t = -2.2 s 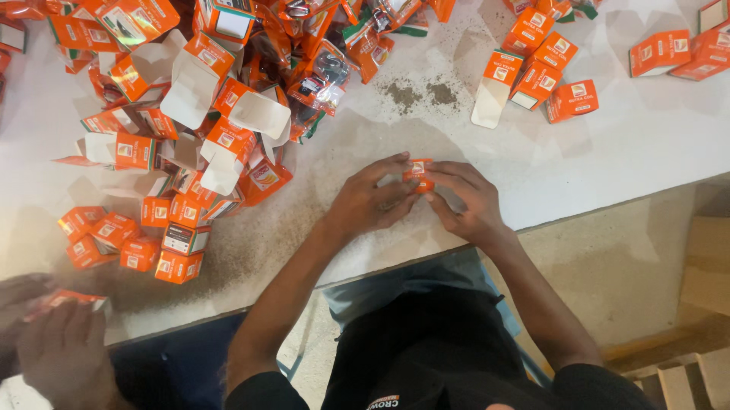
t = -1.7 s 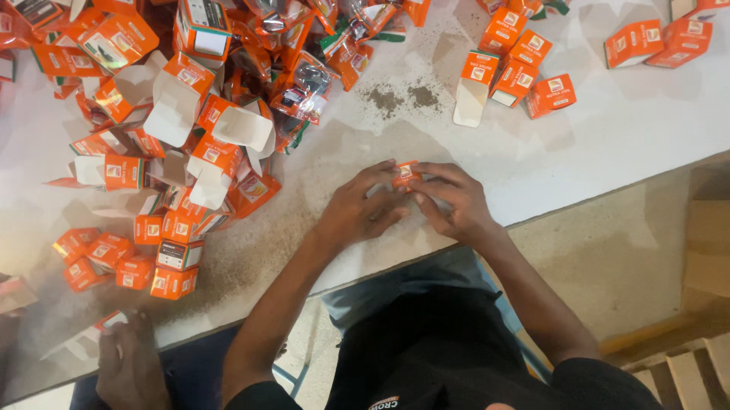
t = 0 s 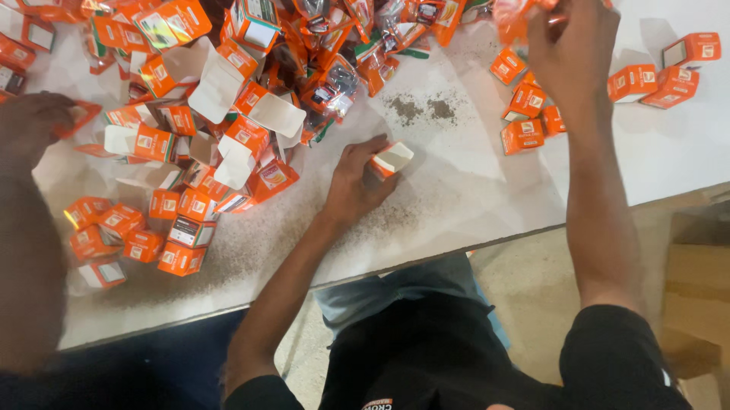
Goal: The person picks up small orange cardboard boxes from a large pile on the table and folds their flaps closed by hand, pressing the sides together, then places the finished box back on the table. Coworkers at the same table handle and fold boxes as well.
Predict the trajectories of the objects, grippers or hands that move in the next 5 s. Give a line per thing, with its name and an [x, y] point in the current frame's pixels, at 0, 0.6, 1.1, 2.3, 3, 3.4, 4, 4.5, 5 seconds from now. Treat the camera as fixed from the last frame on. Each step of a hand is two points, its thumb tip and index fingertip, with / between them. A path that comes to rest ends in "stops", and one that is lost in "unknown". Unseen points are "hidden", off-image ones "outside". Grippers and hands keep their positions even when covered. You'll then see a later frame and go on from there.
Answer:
small orange cardboard box: [390, 161] [406, 168] [418, 179] [406, 160] [414, 171] [412, 170] [412, 176] [465, 129] [504, 82]
small orange cardboard box: [260, 105] [260, 105] [260, 105] [260, 105] [260, 105] [260, 105] [260, 105] [260, 105] [276, 104]
orange plastic parts pouch: hidden [406, 171] [420, 185] [406, 167] hidden hidden hidden hidden hidden
left hand: [396, 180]/[384, 144] [411, 202]/[409, 158] [418, 204]/[414, 157] [402, 187]/[402, 157] [401, 190]/[406, 176] [405, 188]/[409, 176] [405, 197]/[408, 184] [342, 163]/[356, 141] [291, 117]/[289, 95]

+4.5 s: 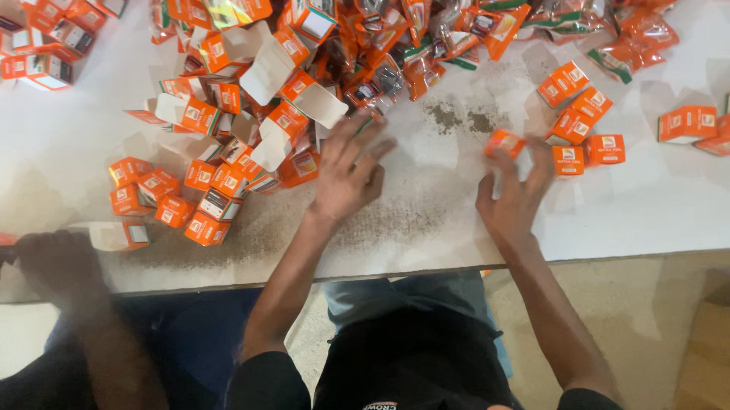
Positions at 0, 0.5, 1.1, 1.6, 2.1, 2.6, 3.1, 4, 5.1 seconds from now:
small orange cardboard box: [504, 147] [554, 105] stops
small orange cardboard box: [308, 96] [322, 95] [449, 172] [448, 193] [438, 188] [441, 194] [446, 190] [449, 193] [448, 186]
orange plastic parts pouch: [380, 83] [377, 76] [468, 207] [465, 239] [467, 234] [458, 193] [453, 185] [449, 195] [448, 190]
left hand: [374, 163]/[392, 143] [333, 110]/[336, 88] [430, 206]/[440, 175] [434, 212]/[440, 158] [440, 205]/[433, 164] [438, 220]/[447, 166] [443, 214]/[447, 162] [444, 218]/[449, 169] [432, 212]/[439, 177]
right hand: [483, 176]/[487, 150] [375, 100]/[366, 54] [469, 211]/[467, 190] [470, 240]/[468, 196] [466, 240]/[465, 216] [466, 201]/[474, 189] [453, 211]/[453, 196] [454, 207]/[457, 197] [448, 210]/[466, 183]

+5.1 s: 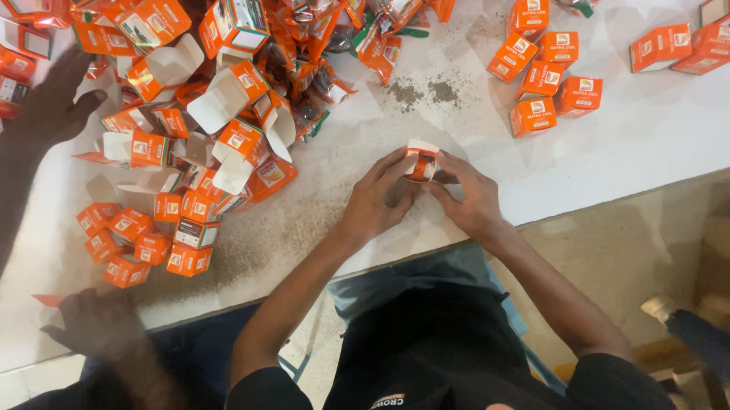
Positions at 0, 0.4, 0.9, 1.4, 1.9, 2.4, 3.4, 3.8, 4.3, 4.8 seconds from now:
small orange cardboard box: [421, 163] [421, 164] [417, 171] [416, 166] [417, 169] [449, 103] stops
orange box with green stripe: [237, 88] [237, 88] [237, 88] [237, 88] [237, 88] [237, 88] [381, 170] [395, 174] [368, 145] [182, 129]
orange plastic parts pouch: [308, 117] [308, 117] [308, 117] [308, 117] [308, 117] [357, 136] [452, 174] [458, 158] [453, 163] [450, 165]
left hand: [411, 193]/[410, 156] [413, 188]/[415, 158] [410, 188]/[409, 173] [414, 187]/[413, 175] [410, 193]/[416, 180] [279, 145]/[257, 116] [362, 180]/[364, 141] [368, 167]/[397, 147] [344, 136]/[388, 137] [224, 128]/[160, 108]
right hand: [428, 187]/[439, 155] [426, 191]/[422, 160] [433, 190]/[443, 189] [430, 184]/[428, 170] [429, 200]/[423, 184] [320, 145]/[306, 101] [444, 184]/[457, 155] [459, 170]/[470, 144] [455, 177]/[462, 148] [453, 176]/[459, 150]

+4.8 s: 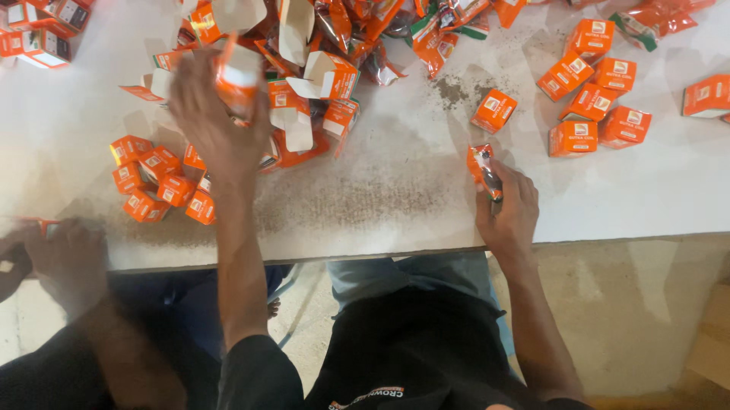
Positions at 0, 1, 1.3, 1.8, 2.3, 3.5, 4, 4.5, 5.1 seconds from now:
orange box with green stripe: [237, 80] [199, 95] stops
small orange cardboard box: [330, 77] [438, 197] [444, 201] [440, 190] [442, 187] [435, 166] [441, 161] [438, 167] [435, 171]
orange plastic parts pouch: [484, 172] [465, 172] [480, 165] [469, 179] [449, 180] [434, 173] [439, 166] hidden hidden
left hand: [272, 90]/[218, 57] [414, 204]/[442, 184] [431, 220]/[429, 210] [435, 214]/[454, 137] [444, 217]/[456, 133] [440, 198]/[420, 121] [437, 182]/[425, 146] [430, 191]/[432, 176] [427, 192]/[434, 177]
right hand: [480, 186]/[493, 161] [466, 186]/[474, 160] [486, 183]/[497, 167] [473, 200]/[503, 166] [451, 217]/[455, 180] [445, 181]/[440, 166] [438, 192]/[461, 151] [445, 193]/[441, 176] [444, 189]/[443, 174]

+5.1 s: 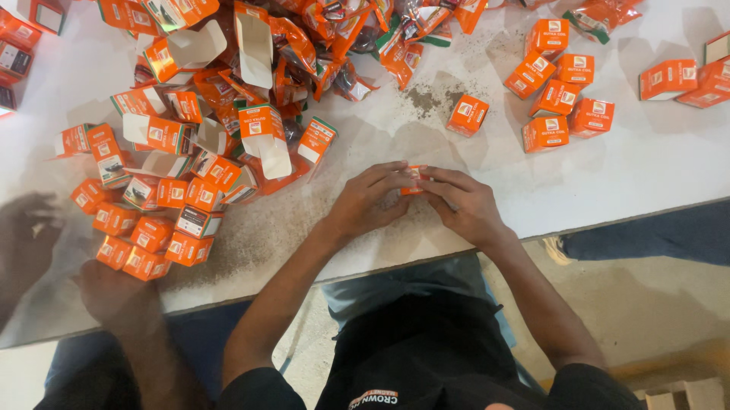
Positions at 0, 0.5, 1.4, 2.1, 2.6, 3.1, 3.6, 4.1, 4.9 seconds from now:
small orange cardboard box: [413, 180] [416, 180] [545, 60] stops
small orange cardboard box: [262, 131] [262, 131] [259, 125] [411, 220] [414, 199] [429, 198] [433, 201] [429, 196] [419, 201]
orange plastic parts pouch: [354, 84] [354, 84] [359, 124] [481, 160] [461, 225] [433, 197] [439, 199] [433, 200] [420, 202]
left hand: [407, 200]/[412, 185] [415, 210]/[418, 192] [258, 135]/[267, 113] [404, 229]/[357, 149] [417, 216]/[405, 180] [428, 225]/[420, 185] [425, 227]/[416, 190] [424, 223]/[412, 185] [423, 217]/[412, 183]
right hand: [424, 196]/[421, 181] [428, 207]/[424, 191] [352, 123]/[352, 100] [486, 154]/[505, 139] [447, 230]/[456, 197] [436, 223]/[446, 200] [436, 221]/[436, 203] [432, 239]/[429, 206] [430, 205]/[426, 198]

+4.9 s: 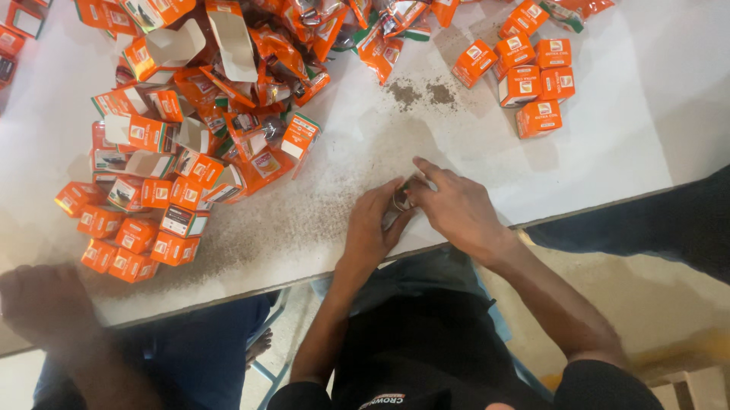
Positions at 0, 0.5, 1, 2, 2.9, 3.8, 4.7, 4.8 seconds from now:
small orange cardboard box: [405, 196] [411, 191] [403, 191] [394, 189] [392, 196] [528, 112] stops
small orange cardboard box: [299, 136] [299, 136] [299, 136] [299, 136] [299, 136] [345, 143] [348, 92] [338, 90]
orange plastic parts pouch: [380, 54] [380, 54] [380, 54] [380, 54] [380, 54] [376, 49] [368, 108] [367, 107]
left hand: [411, 213]/[398, 179] [401, 214]/[398, 184] [401, 215]/[401, 190] [388, 211]/[390, 198] [385, 220]/[384, 209] [327, 163]/[335, 135] [340, 121]/[346, 101] [327, 116]/[340, 101]
right hand: [416, 200]/[412, 193] [418, 210]/[426, 179] [409, 222]/[407, 190] [401, 205]/[397, 194] [401, 218]/[396, 209] [356, 93]/[356, 38] [361, 118]/[363, 52] [359, 118]/[361, 64]

